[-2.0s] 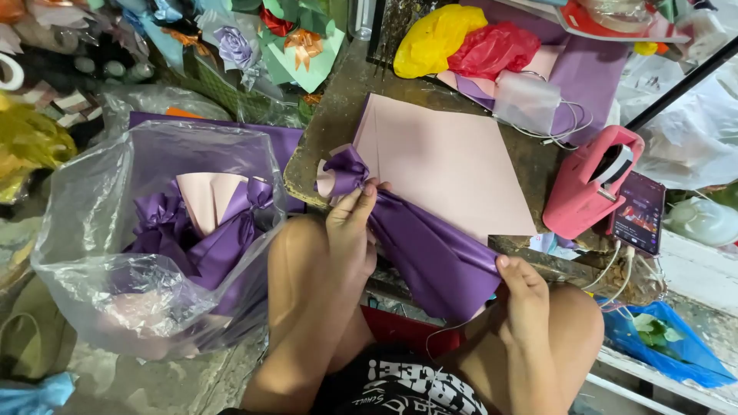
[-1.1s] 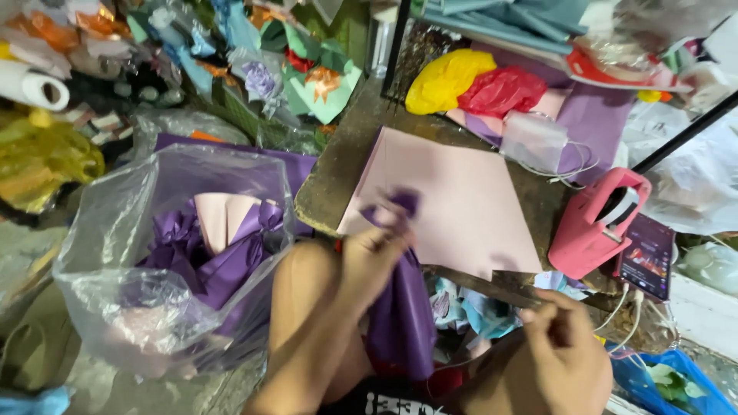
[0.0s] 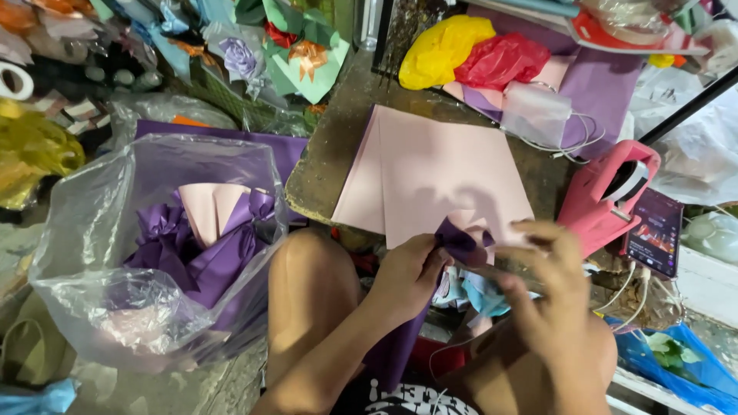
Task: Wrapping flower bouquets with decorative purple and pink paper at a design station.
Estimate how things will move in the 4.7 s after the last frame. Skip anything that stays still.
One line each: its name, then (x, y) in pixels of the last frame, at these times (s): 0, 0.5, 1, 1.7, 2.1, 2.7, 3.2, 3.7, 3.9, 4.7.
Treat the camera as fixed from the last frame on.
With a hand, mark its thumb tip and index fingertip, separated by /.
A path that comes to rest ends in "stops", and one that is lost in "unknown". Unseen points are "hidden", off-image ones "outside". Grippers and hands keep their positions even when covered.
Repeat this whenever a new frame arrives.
purple paper bouquet wrapper with gathered neck: (413, 320) (385, 347) (413, 324) (421, 320) (366, 283) (155, 260) (220, 272) (219, 260) stops
pink and purple wrapping sheet: (450, 179) (450, 179) (450, 179) (450, 179) (450, 179) (450, 179) (450, 179) (467, 189) (473, 190) (471, 180)
left hand: (444, 250)/(449, 262) (441, 263)/(446, 261) (448, 252)/(453, 275) (445, 247)/(450, 254) (329, 207)/(345, 199) (21, 231)/(77, 224) (247, 233)/(247, 222) (288, 224)/(276, 200) (369, 253)/(372, 239) (343, 191)/(334, 195)
right hand: (504, 275)/(495, 251) (449, 252)/(458, 253) (486, 261)/(501, 243) (542, 252)/(540, 263) (459, 263)/(467, 271) (462, 261)/(463, 268) (459, 261)/(464, 267) (463, 258)/(472, 235) (464, 248)/(455, 238) (508, 229)/(509, 230)

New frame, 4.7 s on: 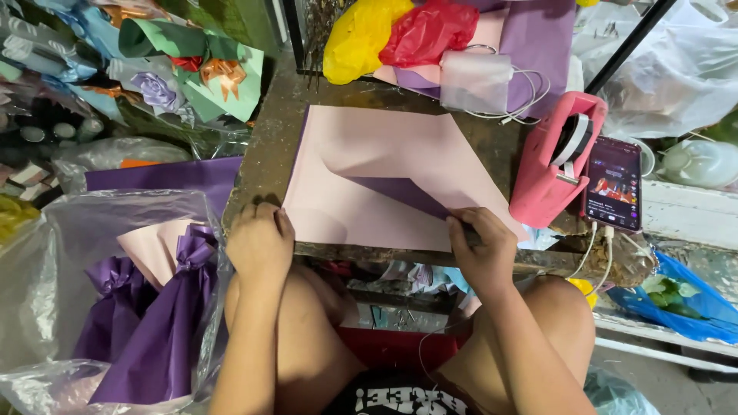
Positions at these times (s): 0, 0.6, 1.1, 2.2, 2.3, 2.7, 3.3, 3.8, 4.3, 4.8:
pink and purple wrapping sheet: (404, 173) (391, 194) (392, 201) (402, 203) (399, 206) stops
left hand: (281, 209)/(274, 215) (331, 198)/(294, 169) (343, 186)/(324, 163) (384, 205)/(379, 186) (381, 207)/(382, 184) (375, 204)/(375, 183) (383, 207)/(382, 176) stops
right hand: (449, 217)/(450, 219) (386, 281)/(394, 263) (449, 236)/(467, 207) (438, 196)/(433, 170) (430, 186)/(433, 154) (402, 203)/(392, 171) (406, 204)/(402, 178) (407, 204)/(398, 177) (407, 205)/(397, 179) (398, 206)/(390, 182)

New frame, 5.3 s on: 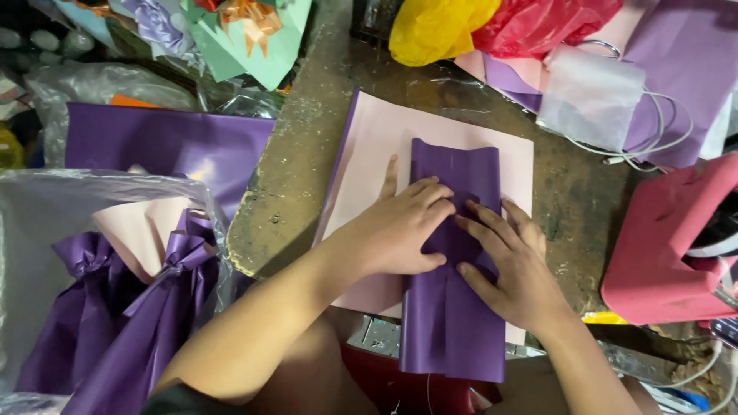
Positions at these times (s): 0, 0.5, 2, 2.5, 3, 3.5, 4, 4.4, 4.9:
left hand: (441, 260)/(448, 212) (439, 258)/(447, 215) (449, 207)/(455, 197) (452, 213)/(460, 154) (453, 213)/(462, 163) (451, 216)/(461, 163) (453, 216)/(462, 160) (451, 215)/(461, 160) (451, 209)/(462, 156)
right hand: (461, 268)/(456, 219) (463, 267)/(457, 219) (458, 266)/(459, 220) (460, 266)/(464, 226) (545, 264)/(546, 256) outside/(736, 306) (710, 304)/(717, 336) (643, 296)/(633, 291) (479, 168)/(484, 148)

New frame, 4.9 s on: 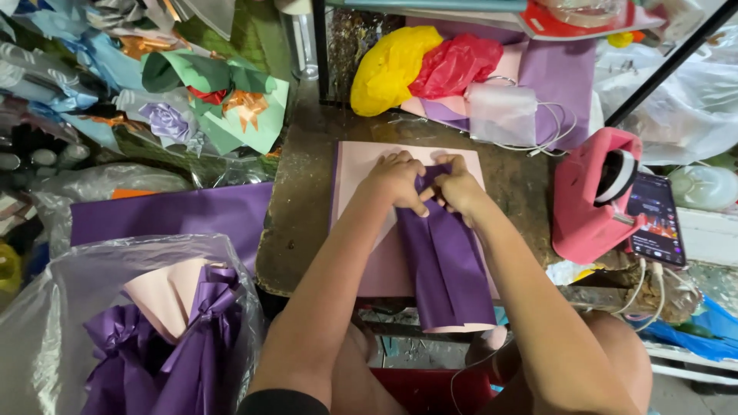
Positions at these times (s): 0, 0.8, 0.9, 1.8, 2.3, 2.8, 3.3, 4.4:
pink and purple wrapping sheet: (444, 248) (441, 251) (441, 253) (448, 264) (462, 244) (472, 230) (472, 225) (446, 245)
left hand: (425, 214)/(423, 174) (425, 215)/(422, 170) (425, 215)/(422, 171) (431, 199)/(413, 150) (377, 238)/(372, 202) (368, 271)/(378, 238) (404, 245)/(387, 241) (351, 293)/(348, 284)
right hand: (437, 178)/(437, 163) (418, 180)/(444, 167) (420, 182)/(444, 169) (464, 249)/(484, 221) (461, 275)/(477, 277) (500, 282)/(532, 259) (572, 280)/(595, 277) (572, 278)/(580, 272)

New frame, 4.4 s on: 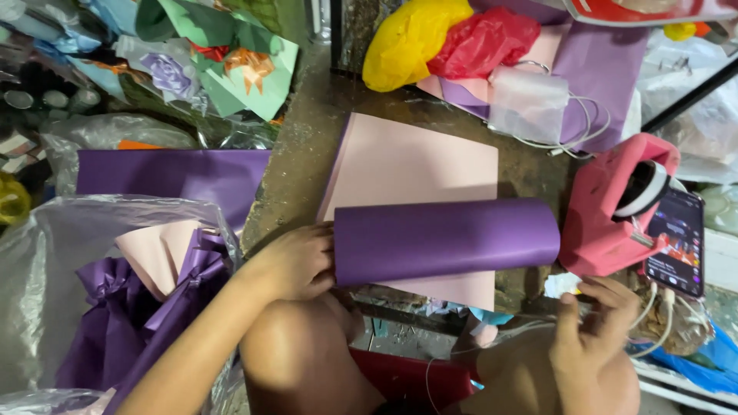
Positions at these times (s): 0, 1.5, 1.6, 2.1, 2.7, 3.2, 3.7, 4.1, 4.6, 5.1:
pink and purple wrapping sheet: (444, 240) (429, 240) (431, 240) (428, 240) (433, 244) (435, 243) (438, 239) (402, 237) (422, 241) (439, 240)
left hand: (337, 276)/(336, 266) (292, 215)/(314, 220) (296, 215)/(314, 220) (340, 225)/(349, 210) (407, 246)/(405, 234) (408, 246)/(404, 239) (440, 224)/(439, 220) (434, 255)/(442, 252) (452, 305)/(449, 306) (422, 260)/(443, 252)
right hand: (573, 293)/(583, 288) (461, 249)/(456, 242) (465, 250)/(457, 242) (463, 249)/(460, 242) (452, 246)/(443, 225) (455, 239)/(442, 224) (445, 257)/(445, 209) (465, 250)/(446, 233) (471, 253)/(454, 251) (470, 255)/(452, 238)

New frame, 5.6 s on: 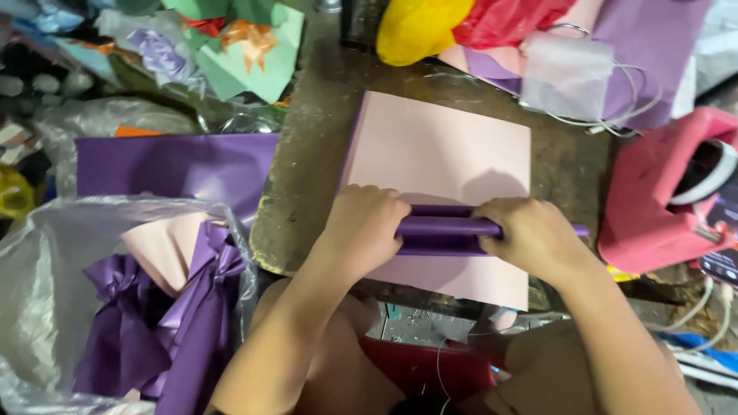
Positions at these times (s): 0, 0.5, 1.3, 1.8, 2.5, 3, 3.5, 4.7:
pink and purple wrapping sheet: (461, 231) (464, 231) (462, 230) (463, 234) (482, 234) stops
left hand: (390, 238)/(398, 225) (408, 237)/(410, 232) (404, 238)/(415, 228) (440, 279)/(438, 247) (407, 270)/(404, 246) (399, 246)/(395, 235) (397, 248)/(388, 241) (398, 254)/(387, 241)
right hand: (485, 239)/(478, 219) (484, 252)/(476, 214) (475, 204)/(479, 203) (472, 207)/(482, 203) (409, 237)/(414, 234) (416, 246)/(417, 230) (417, 243)/(417, 230) (403, 251)/(414, 230)

